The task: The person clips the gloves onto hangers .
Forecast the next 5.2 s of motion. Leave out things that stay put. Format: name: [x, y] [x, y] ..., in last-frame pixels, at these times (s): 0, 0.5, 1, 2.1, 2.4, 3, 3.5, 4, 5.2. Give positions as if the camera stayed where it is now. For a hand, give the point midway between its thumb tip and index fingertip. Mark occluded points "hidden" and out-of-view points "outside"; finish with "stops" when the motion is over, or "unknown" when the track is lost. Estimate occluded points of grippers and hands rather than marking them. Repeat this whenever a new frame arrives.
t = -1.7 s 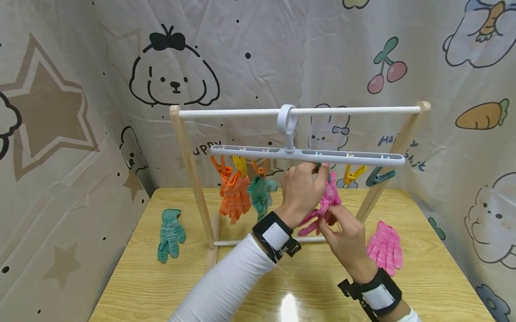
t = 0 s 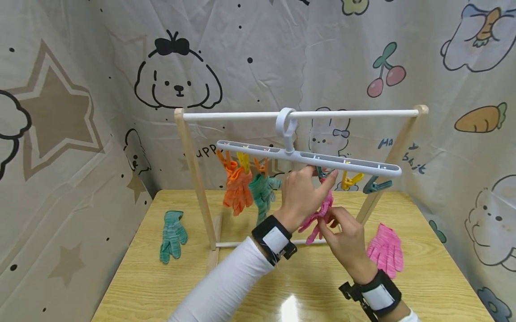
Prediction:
pink glove: [323, 208] [320, 210] [318, 210] [307, 208] stops
left hand: [321, 175] [319, 172] [310, 177] [299, 205] [293, 216] [286, 232] [274, 244] [269, 258] [257, 272]
right hand: [314, 215] [313, 215] [312, 216] [310, 239] [310, 245] [309, 255] [307, 264] [303, 272] [294, 285]

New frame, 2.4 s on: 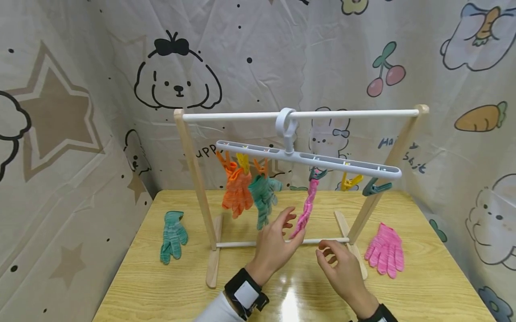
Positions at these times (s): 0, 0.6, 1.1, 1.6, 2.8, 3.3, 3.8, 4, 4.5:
left hand: [294, 216] [286, 232] [275, 244] [270, 258] [257, 272] [250, 276] [240, 273] [234, 270] [221, 265]
right hand: [310, 245] [309, 255] [307, 263] [304, 272] [295, 285] [290, 288] [283, 290] [280, 291] [272, 290]

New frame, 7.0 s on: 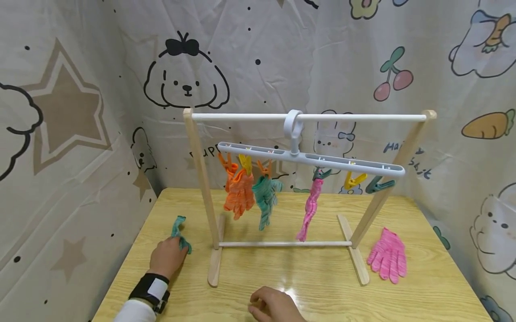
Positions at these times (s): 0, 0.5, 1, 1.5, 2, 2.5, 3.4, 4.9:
green glove: [179, 237] [180, 242] [182, 251] [183, 257] [185, 262] [186, 268] [195, 270] [229, 263]
left hand: [181, 243] [179, 248] [180, 255] [181, 262] [183, 267] [187, 272] [197, 274] [228, 267]
right hand: [245, 299] [246, 298] [246, 298] [243, 303] [244, 308] [245, 306] [251, 300] [271, 276]

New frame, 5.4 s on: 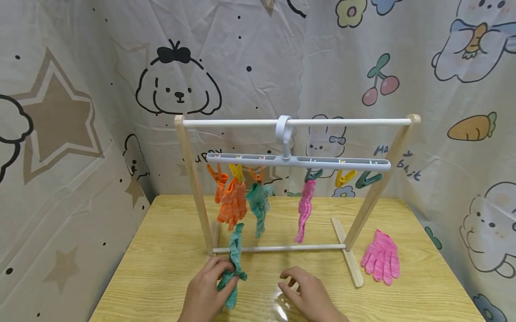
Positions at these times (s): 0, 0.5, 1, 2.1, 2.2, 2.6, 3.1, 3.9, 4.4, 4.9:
green glove: [235, 266] [246, 264] [257, 262] [286, 260] [291, 261] [308, 261] [321, 257] [325, 250] [323, 242] [324, 239]
left hand: [234, 271] [244, 271] [253, 271] [282, 271] [287, 272] [302, 272] [315, 269] [319, 259] [319, 251] [320, 248]
right hand: [273, 276] [281, 273] [284, 271] [303, 263] [304, 263] [310, 262] [320, 255] [324, 234] [326, 210] [330, 192]

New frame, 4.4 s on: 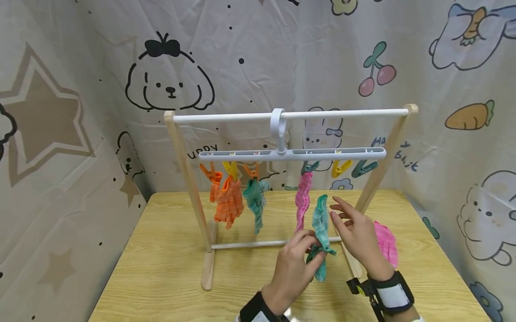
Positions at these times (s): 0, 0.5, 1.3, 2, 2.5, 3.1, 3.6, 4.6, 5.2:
green glove: [321, 237] [321, 233] [321, 232] [324, 227] [323, 217] [318, 210] [321, 208] [321, 205] [314, 200]
left hand: [317, 246] [318, 243] [316, 243] [317, 238] [316, 228] [312, 220] [317, 217] [315, 218] [299, 230]
right hand: [323, 204] [327, 186] [328, 167] [332, 165] [330, 169] [326, 172] [326, 172] [326, 169] [323, 175]

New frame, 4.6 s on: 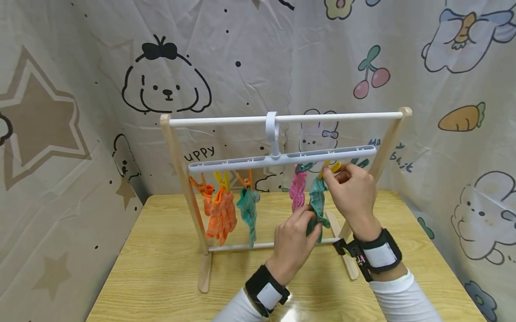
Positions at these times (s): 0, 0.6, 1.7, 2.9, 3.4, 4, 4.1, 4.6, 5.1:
left hand: [311, 219] [296, 231] [276, 240] [265, 258] [263, 265] [265, 274] [266, 274] [275, 275] [288, 276]
right hand: [322, 171] [319, 176] [317, 221] [298, 258] [294, 268] [296, 274] [296, 274] [305, 270] [321, 263]

